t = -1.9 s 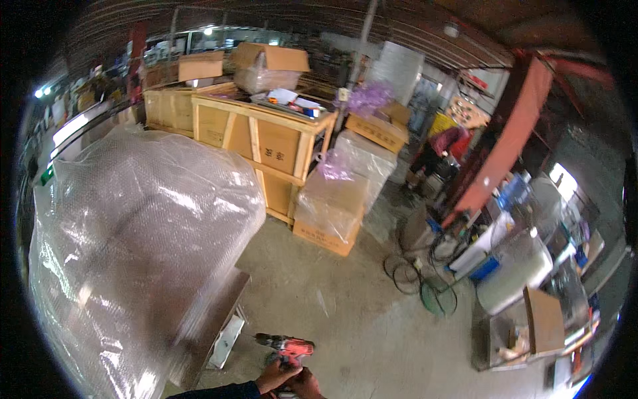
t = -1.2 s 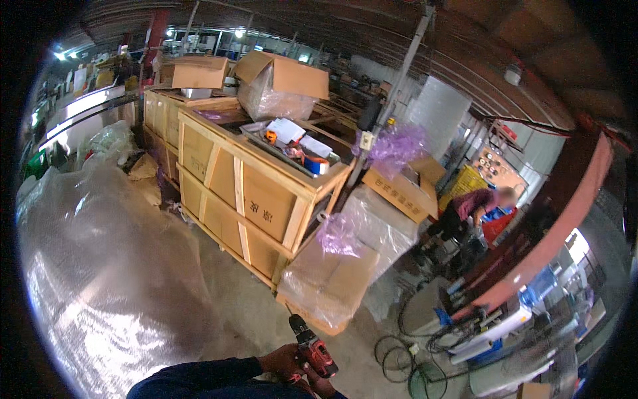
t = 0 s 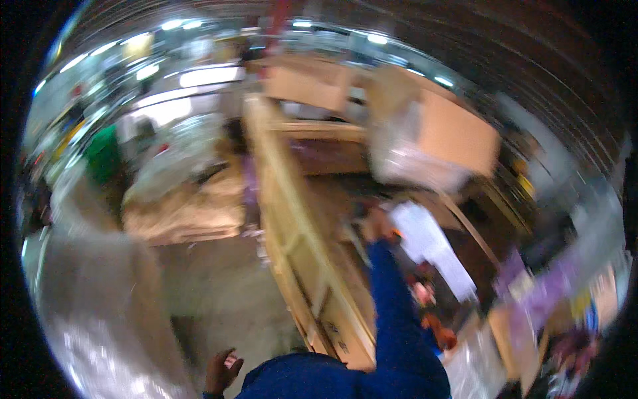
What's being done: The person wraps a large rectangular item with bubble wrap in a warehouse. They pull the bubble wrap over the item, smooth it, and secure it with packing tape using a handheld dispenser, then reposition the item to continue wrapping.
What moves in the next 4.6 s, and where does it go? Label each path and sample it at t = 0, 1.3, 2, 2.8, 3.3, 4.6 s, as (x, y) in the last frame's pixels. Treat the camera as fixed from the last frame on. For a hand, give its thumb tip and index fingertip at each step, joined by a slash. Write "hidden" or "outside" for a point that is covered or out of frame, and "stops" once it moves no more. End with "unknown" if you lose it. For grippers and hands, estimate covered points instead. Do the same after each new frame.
blue and orange tape dispenser: (439, 336) (439, 336) (439, 336) (439, 336) hidden (84, 174)
left hand: (247, 363)/(238, 350) outside outside (169, 341)/(176, 328) (252, 258)/(254, 250) (101, 215)/(95, 220)
right hand: (367, 222)/(376, 212) (259, 372)/(245, 361) (217, 348)/(216, 350) (370, 335)/(387, 325) (434, 290)/(453, 278) (90, 172)/(83, 168)

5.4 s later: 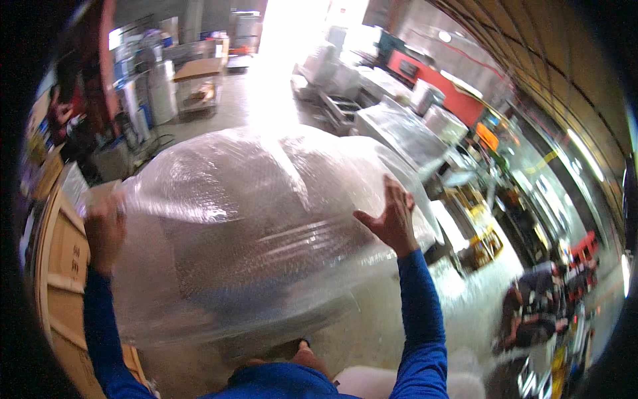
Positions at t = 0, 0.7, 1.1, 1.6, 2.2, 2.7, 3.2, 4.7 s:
blue and orange tape dispenser: hidden hidden hidden hidden hidden hidden outside (269, 296)
large bubble wrap sheet: (269, 229) (253, 175) (250, 209) (251, 222) (249, 225) (269, 213) (249, 330) (249, 330)
left hand: (116, 211)/(117, 195) (71, 131)/(66, 119) (82, 208)/(69, 209) (121, 267)/(109, 275) (146, 290)/(137, 295) (261, 174)/(270, 144) (277, 241)/(307, 207) (281, 189)/(273, 197)
right hand: (365, 212)/(387, 179) (403, 80)/(406, 76) (410, 146)/(422, 149) (396, 201)/(409, 199) (390, 222)/(399, 223) (394, 230)/(404, 231) (436, 364)/(444, 360) (294, 334)/(320, 284)

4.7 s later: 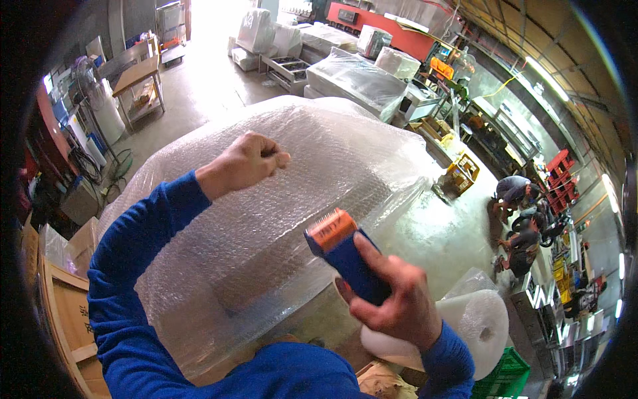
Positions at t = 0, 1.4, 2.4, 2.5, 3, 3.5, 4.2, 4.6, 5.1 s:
blue and orange tape dispenser: (351, 261) (353, 264) (380, 330) (381, 330) (377, 331) (359, 304) (441, 259) (431, 176) (404, 164)
left hand: (283, 157)/(275, 168) (279, 207)/(274, 198) (295, 223)/(282, 225) (296, 222)/(281, 226) (302, 226)/(286, 227) (302, 277)/(326, 244) (374, 170)/(360, 163) (385, 111)/(373, 147) (373, 140)/(375, 153)
right hand: (354, 294)/(362, 237) (336, 241)/(343, 219) (381, 318)/(384, 275) (379, 317)/(384, 271) (377, 318)/(378, 275) (348, 315)/(348, 286) (426, 272)/(433, 246) (424, 216)/(440, 173) (405, 211)/(407, 160)

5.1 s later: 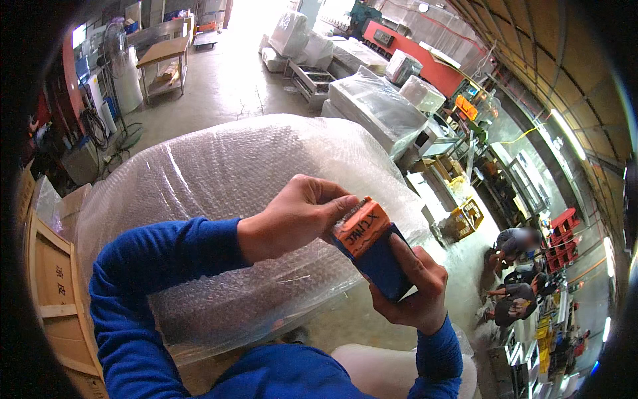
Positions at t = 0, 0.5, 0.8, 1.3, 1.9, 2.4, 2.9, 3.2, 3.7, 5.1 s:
blue and orange tape dispenser: (377, 254) (362, 247) (386, 260) (376, 247) (412, 274) (401, 296) (364, 350) outside outside (177, 363)
left hand: (358, 198)/(359, 210) (329, 186)/(331, 200) (310, 167)/(305, 174) (316, 197)/(311, 138) (322, 282)/(332, 211) (347, 277)/(370, 257) (295, 341)/(310, 299) (232, 373)/(254, 368) (179, 304)/(183, 308) (158, 313)/(164, 304)
right hand: (378, 285)/(392, 233) (361, 288)/(379, 231) (382, 294)/(391, 236) (386, 262)/(376, 229) (427, 301)/(416, 261) (412, 316)/(404, 285) (365, 368)/(379, 330) outside outside (183, 381)/(202, 345)

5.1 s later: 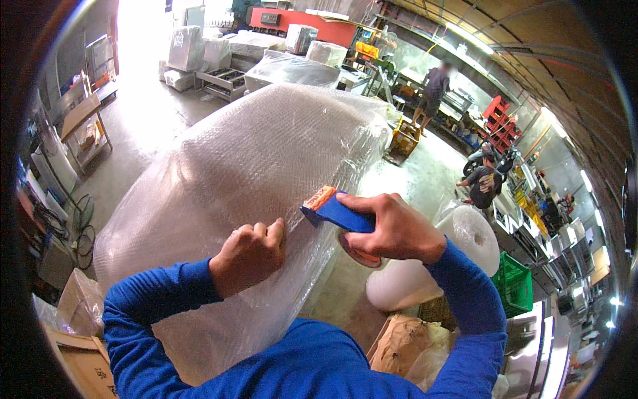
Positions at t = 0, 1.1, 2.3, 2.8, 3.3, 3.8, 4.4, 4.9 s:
blue and orange tape dispenser: (342, 218) (367, 249) hidden (402, 298) (292, 143) (295, 154) stops
large bubble wrap sheet: (244, 204) (244, 204) (244, 204) (244, 204) (244, 204) (244, 204) (268, 240) (284, 232)
left hand: (270, 246)/(274, 228) (325, 208)/(299, 170) (480, 371)/(487, 359) (485, 393)/(492, 379) outside (101, 275)/(109, 274) (104, 249)/(107, 260) (124, 261)/(130, 264)
right hand: (352, 237)/(343, 199) (373, 262)/(373, 247) (340, 334)/(336, 312) (396, 299)/(404, 264) (312, 149)/(297, 114) (251, 382)/(278, 368) (229, 391)/(235, 388) (256, 379)/(265, 377)

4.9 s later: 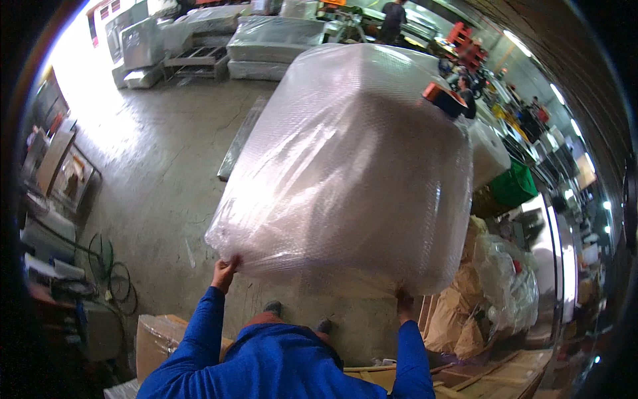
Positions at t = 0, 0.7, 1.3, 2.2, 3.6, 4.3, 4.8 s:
large bubble wrap sheet: (349, 170) (346, 187) (348, 180) (349, 186) (354, 180) (348, 190) (360, 206)
left hand: (238, 257)/(241, 257) (221, 250)/(224, 258) (246, 260)/(235, 254) (276, 297)/(268, 283) (262, 300)/(265, 288) (247, 268)/(261, 261) (239, 276)/(246, 276)
right hand: (396, 295)/(398, 291) (400, 292)/(408, 290) (403, 282)/(404, 271) (407, 282)/(406, 275) (422, 315)/(428, 318) (456, 284)/(453, 280) (463, 290)/(463, 292)

